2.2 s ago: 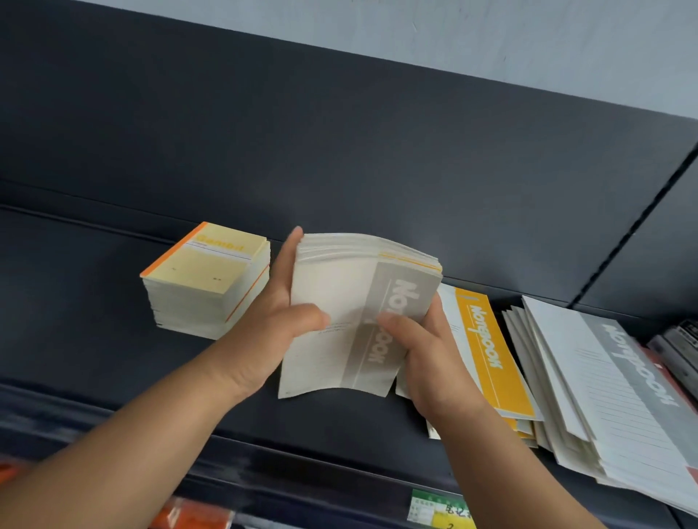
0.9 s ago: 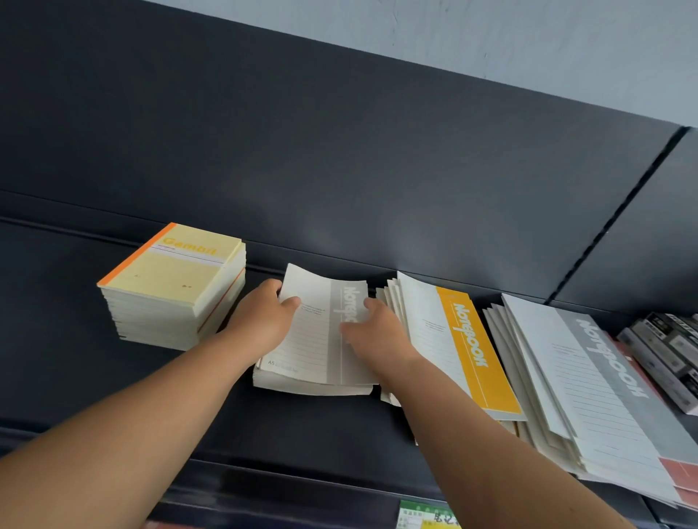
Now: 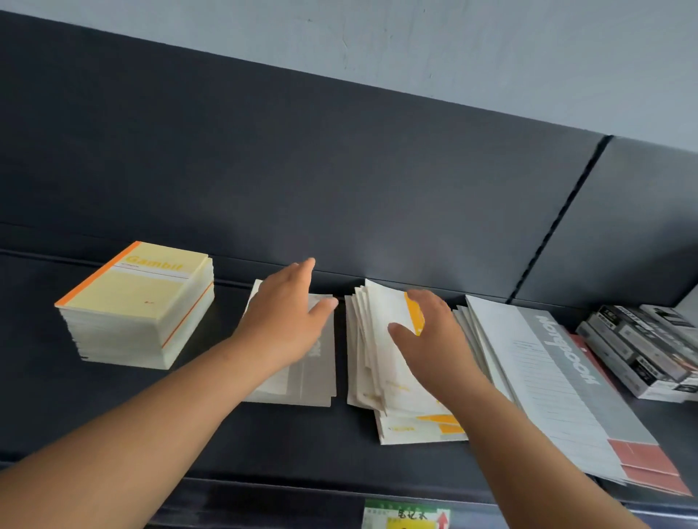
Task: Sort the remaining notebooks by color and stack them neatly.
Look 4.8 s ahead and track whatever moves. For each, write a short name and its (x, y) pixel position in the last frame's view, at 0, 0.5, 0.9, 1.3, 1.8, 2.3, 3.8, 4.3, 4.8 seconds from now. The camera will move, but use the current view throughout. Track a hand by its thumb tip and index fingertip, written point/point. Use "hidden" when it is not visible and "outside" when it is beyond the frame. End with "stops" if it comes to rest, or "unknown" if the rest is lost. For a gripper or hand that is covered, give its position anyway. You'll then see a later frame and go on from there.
stack of yellow-striped notebooks: (393, 360) (436, 357) (444, 359) (446, 359) (479, 327) (500, 333) (584, 355) (557, 358) (502, 343)
left hand: (331, 291)/(310, 250) (398, 334)/(371, 312) (396, 339)/(365, 322) (399, 334)/(378, 332) (425, 330)/(412, 301) (426, 343)/(410, 286) (475, 318)/(409, 222) (445, 343)/(416, 244) (422, 329)/(414, 278)
right hand: (393, 321)/(406, 287) (432, 342)/(444, 325) (437, 337)/(443, 330) (437, 339)/(449, 330) (449, 323)/(444, 316) (473, 327)/(469, 301) (525, 310)/(498, 264) (486, 341)/(488, 270) (465, 337)/(470, 307)

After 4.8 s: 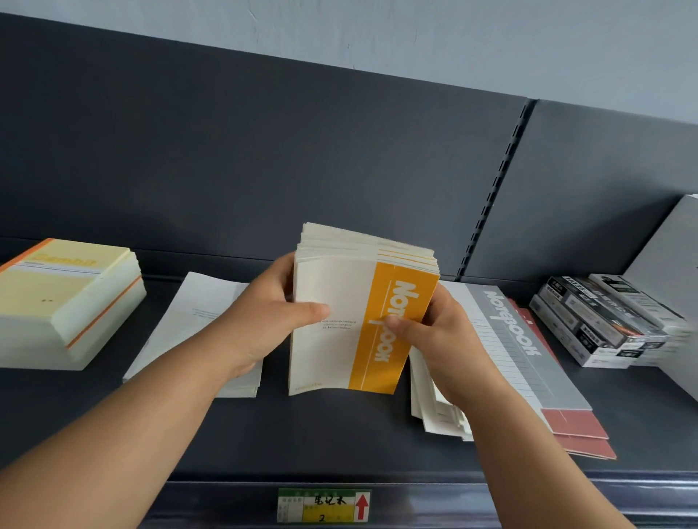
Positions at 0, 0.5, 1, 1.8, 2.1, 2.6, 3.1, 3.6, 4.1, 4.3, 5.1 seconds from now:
stack of yellow-striped notebooks: (358, 314) (358, 313) (338, 290) (217, 312) (222, 322) (263, 319) (256, 317) (255, 315) (257, 314) (259, 308) (259, 308)
left hand: (332, 310)/(327, 257) (312, 346)/(329, 274) (300, 295)/(274, 236) (188, 276)/(182, 288) (198, 287)/(203, 305) (237, 276)/(252, 298) (214, 265)/(246, 295) (230, 268)/(252, 297) (226, 263)/(201, 268) (251, 277)/(209, 220) (438, 318)/(398, 271)
right hand: (384, 315)/(392, 285) (381, 343)/(384, 291) (372, 303)/(387, 265) (250, 300)/(258, 302) (259, 302)/(264, 307) (292, 284)/(291, 307) (297, 293)/(284, 314) (276, 280)/(279, 305) (275, 301)/(285, 302) (296, 316)/(317, 285) (487, 333)/(499, 302)

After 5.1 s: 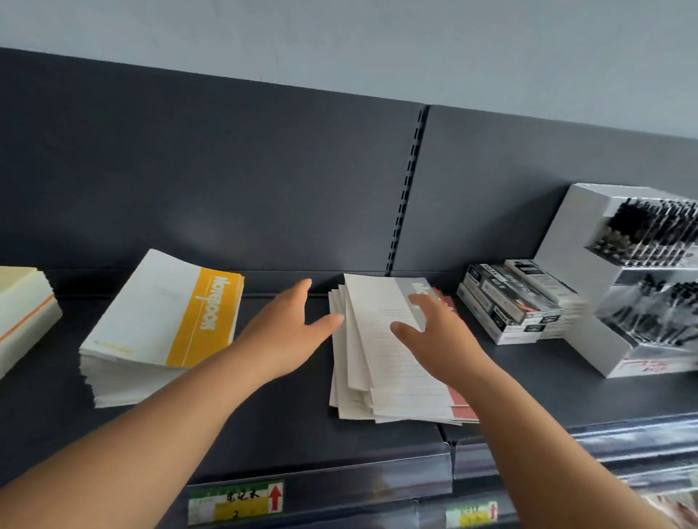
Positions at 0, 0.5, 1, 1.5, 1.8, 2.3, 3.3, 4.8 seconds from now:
stack of large grey-striped notebooks: (390, 351) (406, 347) (400, 349) (395, 343) (392, 271) (399, 269) (419, 269) (406, 277)
left hand: (341, 310)/(310, 270) (362, 311)/(323, 311) (383, 305)/(352, 319) (375, 320)/(371, 324) (359, 273)/(350, 248) (368, 260)/(352, 229) (411, 222)/(350, 185) (363, 291)/(367, 257)
right hand: (392, 320)/(408, 291) (444, 336)/(456, 331) (435, 320)/(444, 314) (423, 316)/(421, 316) (424, 266)/(428, 247) (429, 259)/(430, 232) (446, 241)/(430, 217) (436, 289)/(415, 252)

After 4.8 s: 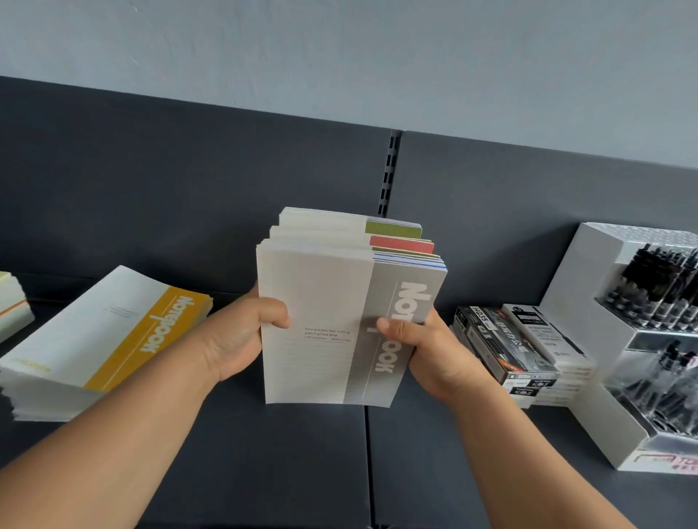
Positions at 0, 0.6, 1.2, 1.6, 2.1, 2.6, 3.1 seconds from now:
stack of large grey-striped notebooks: (344, 316) (342, 317) (343, 316) (342, 316) (335, 330) (300, 385) (289, 386)
left hand: (288, 329)/(313, 289) (297, 321)/(303, 283) (295, 320)/(304, 265) (288, 321)/(306, 274) (287, 303)/(291, 295) (262, 336)/(258, 355) (252, 337)/(234, 351)
right hand: (368, 335)/(373, 288) (376, 331)/(382, 306) (374, 322)/(386, 274) (381, 327)/(383, 279) (385, 318)/(380, 311) (344, 357)/(339, 364) (328, 358)/(327, 364)

